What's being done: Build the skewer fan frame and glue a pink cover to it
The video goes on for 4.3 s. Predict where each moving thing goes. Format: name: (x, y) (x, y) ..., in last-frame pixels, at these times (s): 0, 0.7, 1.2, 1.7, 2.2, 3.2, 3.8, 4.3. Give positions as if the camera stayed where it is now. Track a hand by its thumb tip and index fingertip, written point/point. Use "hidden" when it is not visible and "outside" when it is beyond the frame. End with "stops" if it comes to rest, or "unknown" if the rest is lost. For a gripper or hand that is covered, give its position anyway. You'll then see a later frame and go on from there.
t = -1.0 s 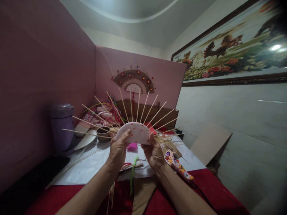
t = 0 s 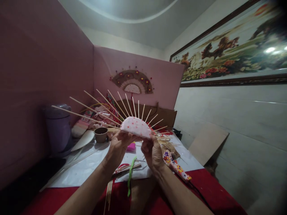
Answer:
skewer fan frame with pink dotted cover: (136, 126) (134, 124) (128, 127) (131, 133) (133, 136) (136, 125) (137, 131) (138, 132)
left hand: (133, 134)/(134, 126) (139, 139)/(139, 135) (132, 134)/(129, 130) unknown
right hand: (151, 133)/(148, 139) (149, 133)/(144, 139) (144, 136)/(134, 144) (145, 138)/(138, 141) (143, 139)/(141, 144) (142, 140)/(141, 137) (142, 139)/(142, 134) (142, 139)/(143, 134)

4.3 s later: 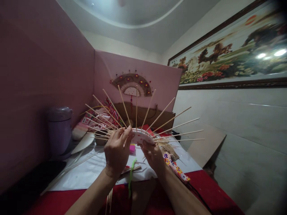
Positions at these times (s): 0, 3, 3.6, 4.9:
skewer fan frame with pink dotted cover: (138, 134) (141, 142) (141, 139) (141, 138)
right hand: (142, 141)/(143, 136) (144, 145)/(141, 138) (147, 146)/(149, 140) (146, 147)/(148, 137)

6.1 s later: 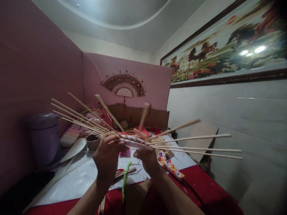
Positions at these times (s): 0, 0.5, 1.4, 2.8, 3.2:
skewer fan frame with pink dotted cover: (134, 141) (141, 131) (141, 137) (141, 141) (144, 144)
left hand: (123, 142)/(119, 138) (117, 139)/(110, 136) (132, 151)/(130, 149) (132, 152)/(132, 144) (137, 158)/(139, 148)
right hand: (132, 153)/(136, 135) (149, 135)/(150, 132) (153, 138)/(142, 134) (151, 143)/(142, 137) (145, 144)/(144, 144)

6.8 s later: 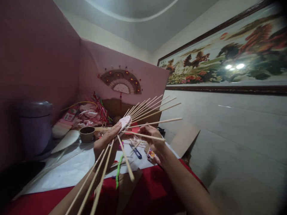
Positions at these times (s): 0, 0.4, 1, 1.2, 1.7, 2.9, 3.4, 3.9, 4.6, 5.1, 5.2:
skewer fan frame with pink dotted cover: (125, 124) (125, 124) (125, 124) (125, 124) (126, 125) (126, 126) (126, 127) (128, 130) stops
floral hot glue gun: (152, 155) (156, 156) (155, 157) (157, 159) (158, 159) (162, 155) (173, 143) (154, 156) (135, 163) (136, 168) (136, 167)
left hand: (122, 137)/(122, 126) (124, 134)/(121, 126) (124, 135)/(123, 126) (125, 135)/(123, 126) (124, 136)/(124, 127) (126, 137)/(125, 129) (127, 138)/(126, 129) (126, 141)/(128, 130) (123, 143)/(127, 131) (125, 144)/(128, 133) (125, 144)/(129, 133)
right hand: (145, 124)/(141, 129) (156, 165)/(159, 158) (158, 160)/(159, 156) (162, 164)/(163, 159) (163, 164)/(163, 158) (163, 160)/(163, 157) (170, 150)/(170, 155) (151, 171)/(148, 172) (135, 169)/(132, 168) (139, 172)/(136, 167) (139, 171)/(136, 168)

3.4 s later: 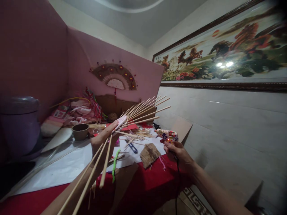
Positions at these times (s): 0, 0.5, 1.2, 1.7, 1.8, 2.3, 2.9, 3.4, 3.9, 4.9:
skewer fan frame with pink dotted cover: (122, 122) (124, 125) (123, 126) (124, 126) (124, 126) (125, 127) (126, 127) (126, 128) (124, 126) (117, 136)
floral hot glue gun: (168, 136) (150, 148) (133, 155) (135, 160) (135, 159) (135, 160) (134, 161) (137, 160) (149, 154) (188, 169)
left hand: (123, 133)/(122, 124) (122, 136)/(123, 125) (119, 138)/(122, 126) (121, 139)/(124, 128) (121, 139)/(124, 128) (121, 140)/(126, 130) (123, 141)/(127, 130) (123, 141)/(127, 130) (122, 135)/(123, 124) (120, 144)/(126, 140)
right hand: (165, 143)/(165, 148) (147, 162)/(144, 164) (131, 162)/(128, 161) (135, 164)/(132, 160) (136, 164)/(133, 161) (137, 162)/(136, 164) (138, 165)/(133, 159) (139, 160)/(140, 164) (147, 156)/(145, 148) (180, 172)/(182, 167)

